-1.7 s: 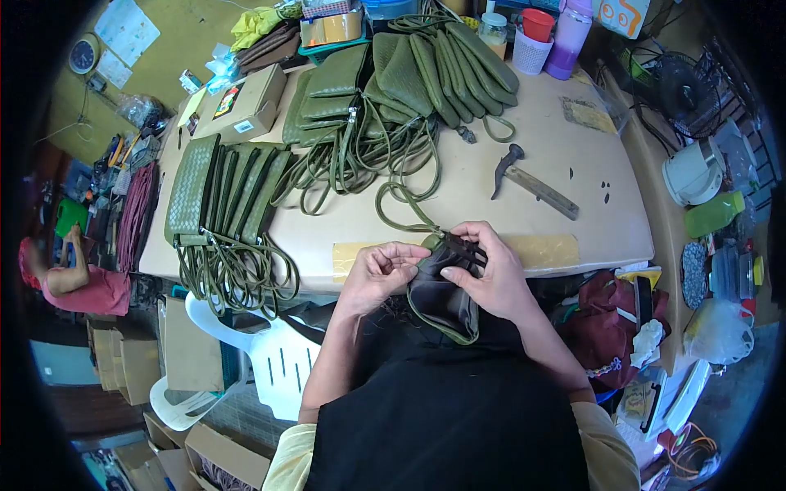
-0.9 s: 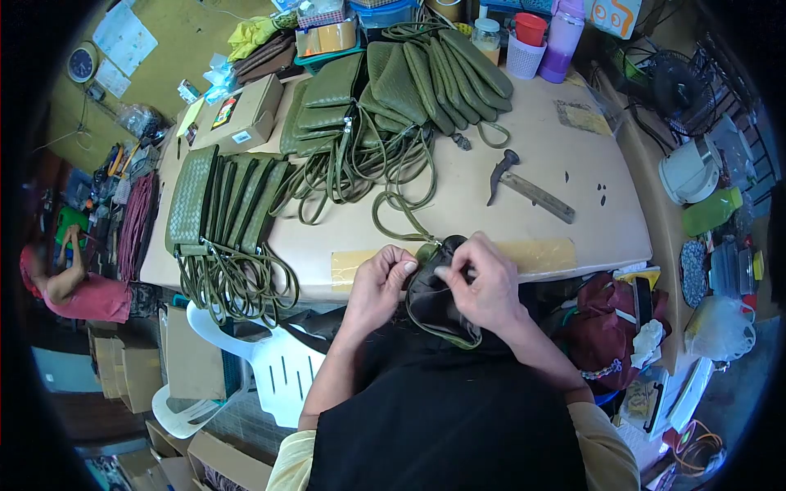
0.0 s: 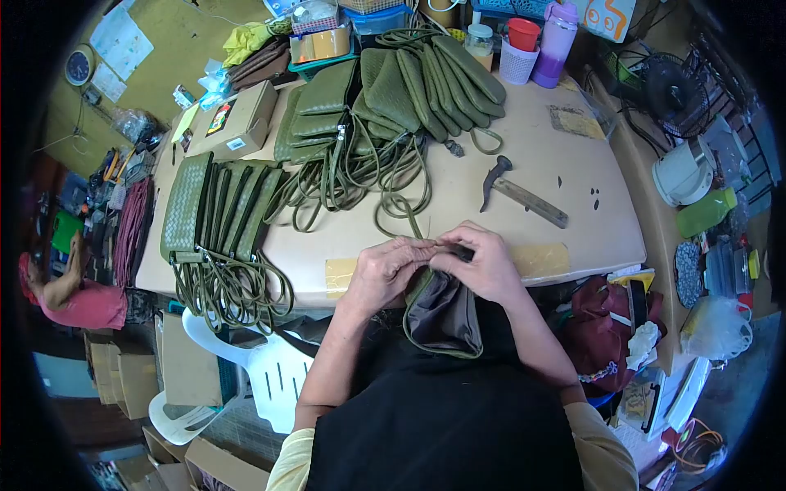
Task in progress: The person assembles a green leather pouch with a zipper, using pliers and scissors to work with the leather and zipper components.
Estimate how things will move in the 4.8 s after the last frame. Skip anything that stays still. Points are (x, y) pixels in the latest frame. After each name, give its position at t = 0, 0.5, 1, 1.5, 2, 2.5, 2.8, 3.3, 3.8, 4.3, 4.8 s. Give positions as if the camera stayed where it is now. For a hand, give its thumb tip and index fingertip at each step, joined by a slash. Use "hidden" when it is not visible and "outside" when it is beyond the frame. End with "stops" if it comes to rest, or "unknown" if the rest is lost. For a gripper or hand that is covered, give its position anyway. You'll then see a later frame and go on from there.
green woven leather zipper pouch: (441, 307) (450, 304) (452, 300) (450, 303) (455, 278) (432, 295) (418, 311) (412, 310) (416, 311) (436, 289) (440, 312)
black thread snips: (458, 250) (468, 235) (475, 231) (470, 232) (479, 231) (468, 247) (467, 251) (473, 246) (469, 252) (488, 243) (457, 261)
left hand: (419, 261)/(430, 253) (405, 251)/(408, 269) (416, 240)/(422, 245) (415, 235)/(415, 252) (425, 247)/(408, 224) (411, 264)/(424, 250) (403, 266)/(419, 267) (369, 284)/(411, 252) (412, 285)/(405, 273) (393, 247)/(396, 238) (433, 260)/(429, 237)
right hand: (438, 251)/(444, 236) (443, 249)/(444, 238) (451, 233)/(449, 239) (445, 237)/(450, 248) (463, 233)/(461, 230) (455, 244)/(448, 228) (443, 262)/(447, 265) (453, 249)/(456, 263) (446, 256)/(451, 268) (464, 241)/(457, 228) (432, 261)/(450, 260)

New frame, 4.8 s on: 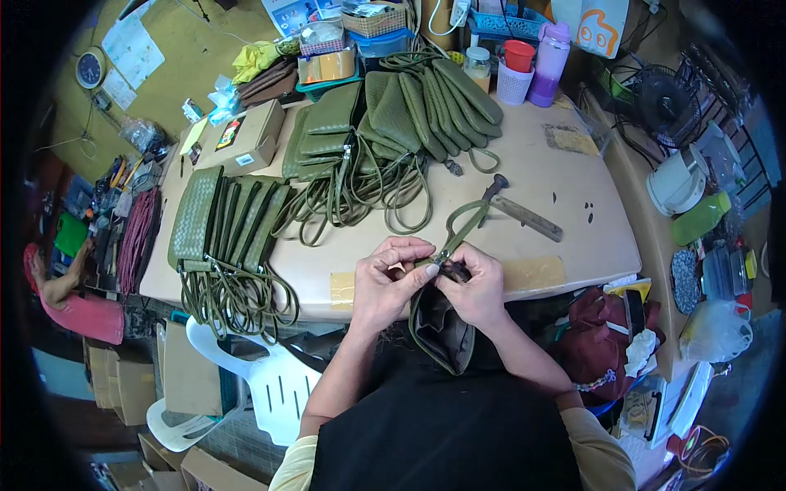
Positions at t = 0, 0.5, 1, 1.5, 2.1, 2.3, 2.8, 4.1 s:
green woven leather zipper pouch: (440, 319) (437, 322) (433, 311) (427, 273) (433, 259) (412, 245) (412, 242) (391, 237)
black thread snips: (456, 271) (462, 256) (473, 251) (463, 161) (470, 156) (468, 156) (460, 173) (495, 231)
left hand: (433, 270)/(429, 249) (424, 266)/(420, 272) (421, 266)/(412, 259) (423, 255)/(417, 229) (419, 239)/(415, 213) (398, 227)/(402, 203) (405, 210)/(401, 209) (290, 222)/(297, 208)
right hand: (432, 272)/(448, 270) (437, 254)/(429, 259) (465, 229)/(457, 252) (440, 159)/(427, 194) (453, 149)/(437, 178) (450, 148)/(434, 177) (436, 174)/(437, 194) (459, 244)/(464, 204)

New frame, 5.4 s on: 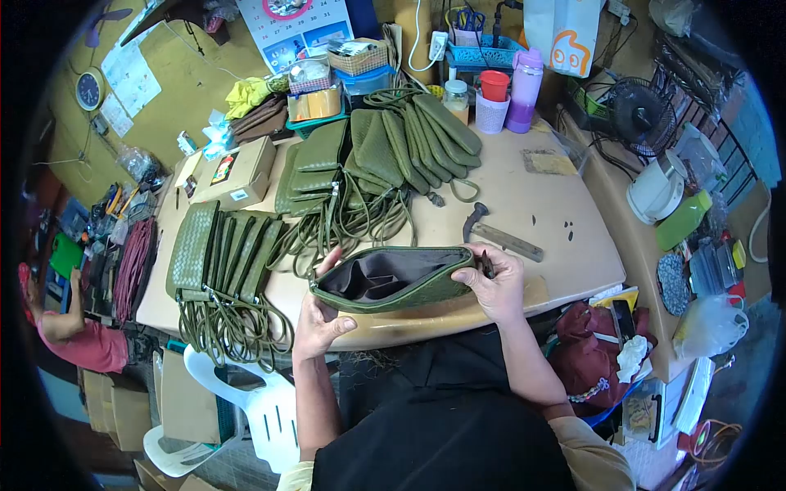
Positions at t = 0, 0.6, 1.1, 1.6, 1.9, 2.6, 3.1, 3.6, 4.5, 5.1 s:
green woven leather zipper pouch: (393, 279) (402, 277) (403, 281) (400, 279) (406, 281) (398, 281) (391, 314) (392, 258) (399, 255) (391, 267)
black thread snips: (486, 264) (496, 256) hidden hidden hidden (500, 255) (489, 285) (442, 287) (443, 291) (421, 311)
left hand: (356, 325)/(334, 252) (370, 326)/(351, 257) (380, 299)/(385, 279) (383, 295)/(383, 268) (383, 296)/(390, 282) (337, 296)/(341, 266) (316, 273)/(329, 291) (403, 312)/(393, 264) (403, 301)/(398, 277) (391, 336)/(389, 322)
right hand: (446, 274)/(454, 250) (461, 268)/(469, 244) (444, 273)/(433, 261) (400, 291)/(412, 287) (415, 294)/(419, 292) (462, 268)/(465, 257) (458, 286)/(457, 278) (412, 307)/(417, 299) (423, 300)/(431, 311) (404, 320)/(397, 306)

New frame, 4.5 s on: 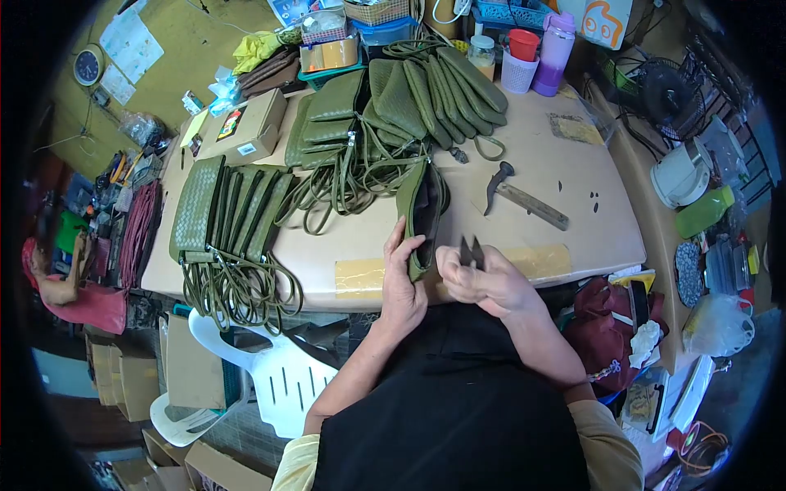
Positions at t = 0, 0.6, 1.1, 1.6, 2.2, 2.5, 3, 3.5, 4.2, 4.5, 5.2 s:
green woven leather zipper pouch: (421, 211) (413, 225) (408, 235) (403, 238) (411, 231) (389, 263) (383, 296) (402, 259) (426, 270) (425, 255) (431, 264)
black thread snips: (472, 254) (442, 275) (439, 265) (455, 252) (459, 262) (486, 229) (485, 254) (473, 258) (509, 235) (517, 260) (493, 221)
left hand: (424, 262)/(420, 236) (410, 301)/(408, 285) (400, 278)/(397, 285) (412, 285)/(387, 266) (412, 291)/(399, 274) (358, 296)/(339, 300) (334, 305)/(306, 294) (419, 289)/(406, 234) (368, 300)/(373, 295) (359, 284)/(371, 276) (380, 267)/(366, 240)
right hand: (450, 263)/(457, 275) (424, 284)/(418, 267) (422, 269)/(423, 265) (424, 248)/(429, 256) (429, 268)/(437, 261) (452, 230)/(465, 196) (454, 290)/(447, 243) (450, 256)/(462, 262) (500, 245)/(494, 236) (511, 259)/(514, 254) (471, 235)/(476, 211)

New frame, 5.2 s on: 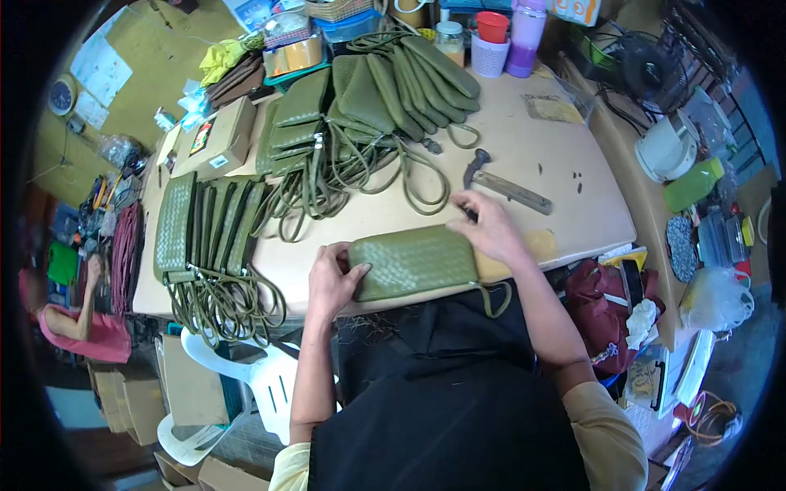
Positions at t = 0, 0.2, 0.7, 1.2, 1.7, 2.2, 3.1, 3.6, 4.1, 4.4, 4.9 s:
green woven leather zipper pouch: (411, 261) (418, 271) (419, 283) (423, 281) (425, 277) (423, 277) (418, 264) (417, 265) (425, 263) stops
black thread snips: (469, 212) (458, 170) (440, 153) (449, 175) stops
wooden-handled hammer: (504, 187) (504, 187) (504, 187) (504, 187) (486, 204) (418, 204) (425, 207) (430, 230) (442, 205) (495, 201) (536, 239)
left hand: (360, 269)/(342, 243) (371, 263)/(353, 240) (373, 263)/(376, 261) (383, 228)/(388, 232) (441, 327)/(439, 281) (430, 307)/(419, 261) (436, 301)/(412, 249) (374, 305)/(365, 280) (434, 304)/(446, 277) (439, 303)/(447, 276) (444, 300)/(446, 275)
right hand: (449, 229)/(452, 203) (454, 185)/(459, 156) (450, 170)/(450, 147) (470, 163)/(476, 139) (486, 224)/(492, 206) (429, 219)/(423, 201) (441, 231)/(420, 199) (445, 245)/(427, 215) (457, 226)/(435, 198) (513, 226)/(494, 193) (547, 269)/(532, 236)

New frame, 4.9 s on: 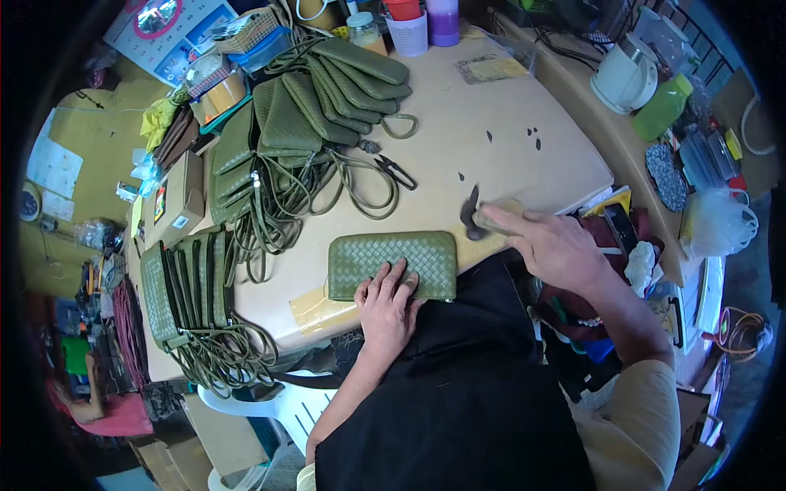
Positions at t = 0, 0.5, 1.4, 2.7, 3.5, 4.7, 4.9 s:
green woven leather zipper pouch: (392, 265) (393, 264) (392, 269) (368, 270) (361, 285) (375, 282) (380, 285)
wooden-handled hammer: (495, 217) (476, 215) (355, 210) (438, 155) stops
left hand: (419, 301)/(413, 277) (421, 301)/(420, 267) (423, 302)/(421, 268) (315, 272)/(303, 263) (327, 302)/(325, 292) (332, 296)/(331, 290) (337, 305)/(333, 300)
right hand: (515, 246)/(489, 216) (490, 239)/(465, 209) (372, 224)/(340, 209) (422, 245)/(419, 235) (375, 284)/(375, 265) (354, 268)/(370, 266) (408, 257)/(430, 236)

